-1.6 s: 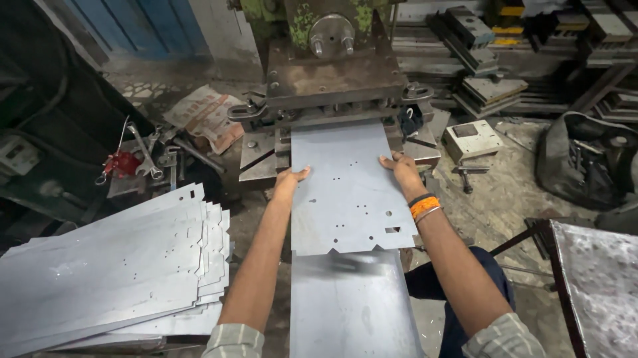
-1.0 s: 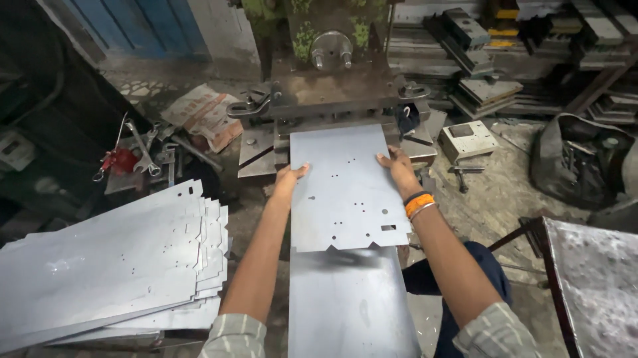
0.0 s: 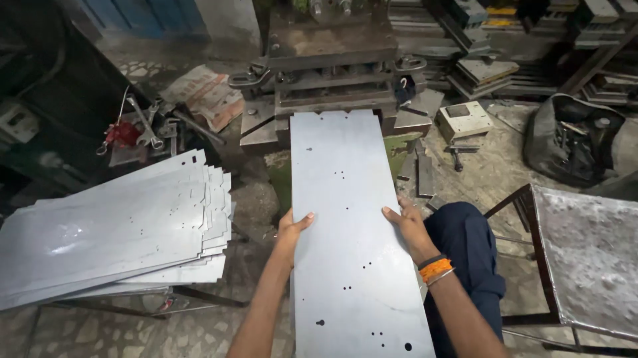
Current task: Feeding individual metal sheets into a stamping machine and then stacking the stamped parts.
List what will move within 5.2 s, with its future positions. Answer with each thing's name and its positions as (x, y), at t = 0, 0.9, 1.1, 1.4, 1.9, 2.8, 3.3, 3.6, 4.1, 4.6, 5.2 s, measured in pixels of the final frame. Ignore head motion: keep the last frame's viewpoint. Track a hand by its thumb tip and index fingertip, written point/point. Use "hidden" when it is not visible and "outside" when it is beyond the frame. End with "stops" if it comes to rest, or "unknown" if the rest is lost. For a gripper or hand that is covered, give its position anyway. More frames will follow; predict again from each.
punched metal sheet: (350, 219) (345, 238) stops
punched metal sheet: hidden (102, 228) (92, 232) (123, 238) (166, 230) (349, 195) (335, 137) (338, 132) (342, 135) stops
left hand: (316, 218)/(309, 208) (205, 191)/(184, 181) (203, 217)/(173, 218) (223, 215)/(210, 212) (159, 258)/(152, 259) (311, 204)/(306, 198) (300, 138)/(294, 131) (307, 126)/(300, 122) (310, 125)/(304, 123) stops
right hand: (384, 208)/(389, 198) (318, 186)/(315, 173) (261, 210)/(257, 199) (236, 247)/(245, 237) (249, 234)/(255, 241) (396, 206)/(397, 197) (373, 134)/(376, 125) (371, 119)/(373, 112) (378, 120)/(380, 115) (377, 122)/(378, 118) (372, 121)/(379, 115)

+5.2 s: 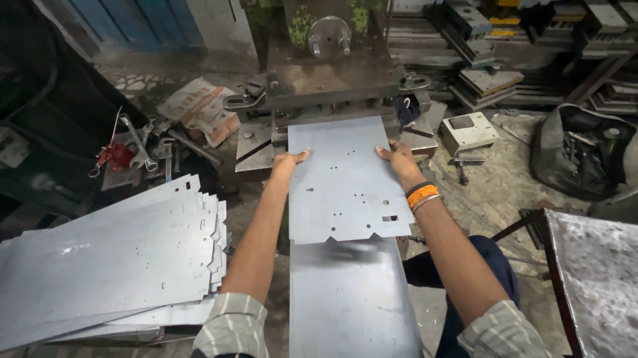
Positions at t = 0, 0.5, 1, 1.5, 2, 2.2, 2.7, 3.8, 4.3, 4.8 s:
punched metal sheet: (343, 162) (343, 199) (348, 268) (341, 234) (340, 248) (344, 280) stops
punched metal sheet: hidden hidden hidden hidden (73, 281) (73, 281) (83, 281) (323, 262) (341, 197) (333, 146)
left hand: (308, 153)/(299, 152) (319, 218)/(303, 209) (304, 313)/(303, 294) (309, 254)/(290, 235) (282, 259)/(275, 250) (191, 245)/(171, 238) (207, 262)/(187, 256) (283, 279)/(285, 263) (289, 191)/(288, 186) (298, 143)/(291, 139)
right hand: (377, 150)/(383, 142) (384, 218)/(392, 202) (401, 313)/(400, 285) (383, 251)/(391, 232) (323, 274)/(329, 244) (268, 282)/(261, 255) (222, 271)/(234, 264) (385, 288)/(382, 255) (382, 201)/(387, 183) (370, 136)/(374, 128)

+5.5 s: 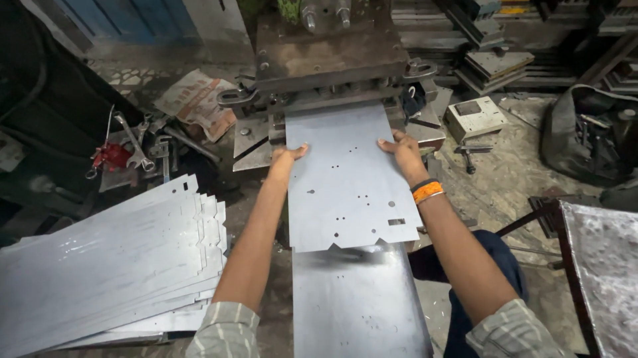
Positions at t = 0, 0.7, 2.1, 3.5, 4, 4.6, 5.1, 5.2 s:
punched metal sheet: (343, 157) (339, 159) (343, 266) (339, 291) stops
punched metal sheet: hidden hidden hidden (90, 285) (160, 296) (317, 248) (343, 215) (342, 208)
left hand: (307, 147)/(294, 150) (311, 148)/(297, 153) (306, 314)/(296, 295) (179, 288)/(157, 287) (142, 316)/(143, 311) (286, 270)/(279, 254) (284, 238)/(290, 232) (278, 230)/(285, 223)
right hand: (378, 144)/(381, 132) (373, 144)/(377, 136) (393, 323)/(399, 292) (227, 265)/(234, 261) (292, 266)/(278, 286) (369, 253)/(367, 262) (404, 238)/(405, 238) (391, 227)/(395, 216)

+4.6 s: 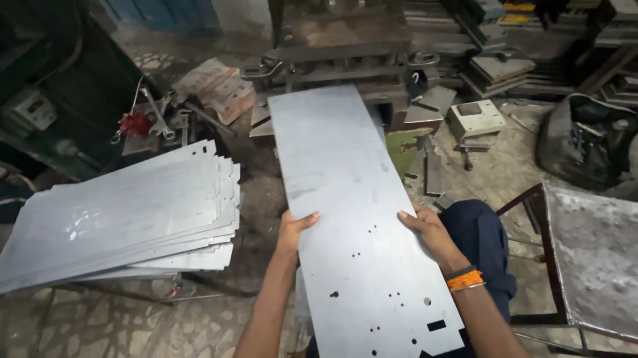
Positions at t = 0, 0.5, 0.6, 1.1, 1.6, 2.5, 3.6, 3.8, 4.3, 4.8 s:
punched metal sheet: (349, 199) (371, 178) (369, 174) (353, 123) (359, 129) (354, 132) (359, 141) (363, 173) (358, 217) (356, 239)
left hand: (319, 217)/(312, 205) (317, 192)/(322, 188) (310, 186)/(316, 183) (323, 112)/(316, 108) (328, 115)/(319, 112) (326, 119)/(315, 118) (327, 143)/(318, 139) (333, 192)/(320, 182) (326, 246)/(315, 231) (226, 198)/(208, 186)
right hand: (397, 203)/(394, 213) (429, 194)/(428, 196) (417, 184)/(420, 178) (387, 105)/(391, 98) (401, 113)/(403, 108) (387, 116)/(391, 114) (397, 140)/(403, 130) (408, 189)/(412, 172) (407, 242)/(410, 221) (353, 205)/(348, 192)

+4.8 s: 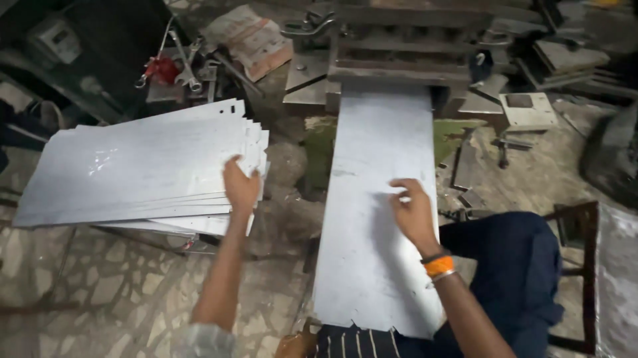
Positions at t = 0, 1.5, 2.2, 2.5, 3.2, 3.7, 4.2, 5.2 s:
punched metal sheet: (135, 169) (326, 191) (418, 132) (410, 91) (412, 86) (411, 88) (407, 91) (408, 201)
left hand: (257, 171)/(240, 156) (286, 222)/(289, 209) (350, 138)/(356, 140) (373, 88)/(361, 82) (371, 84)/(365, 80) (370, 86)/(362, 83) (367, 87)/(358, 84) (351, 236)/(350, 218)
right hand: (393, 200)/(389, 185) (398, 190)/(386, 181) (465, 147)/(469, 137) (448, 91)/(451, 84) (452, 81)/(455, 77) (448, 84)/(452, 79) (445, 84)/(447, 79) (454, 245)/(451, 223)

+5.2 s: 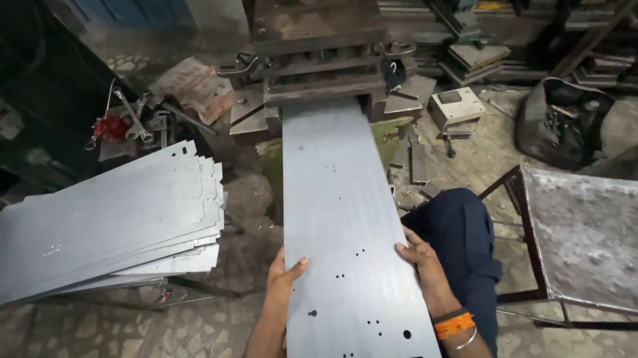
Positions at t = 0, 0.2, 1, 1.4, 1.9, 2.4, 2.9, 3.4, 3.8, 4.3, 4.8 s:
stack of stamped metal sheets: hidden hidden (343, 204) (347, 208) (360, 198) (375, 188) (393, 186) (408, 184) (406, 183) (407, 190) (453, 203)
left hand: (305, 263)/(304, 246) (304, 260)/(302, 246) (300, 228)/(297, 226) (311, 235)/(310, 232) (323, 244)/(321, 247) (360, 251)/(363, 250) (406, 271)/(401, 272) (406, 252)/(414, 272) (349, 141)/(346, 145) (355, 141)/(350, 147) (392, 151)/(385, 159)
right hand: (398, 249)/(394, 230) (396, 246)/(391, 226) (395, 206)/(390, 213) (392, 219)/(389, 227) (421, 236)/(425, 243) (450, 213)/(447, 220) (475, 199)/(486, 217) (483, 191)/(510, 220) (481, 193)/(492, 216) (447, 158)/(452, 170) (490, 168)/(494, 185)

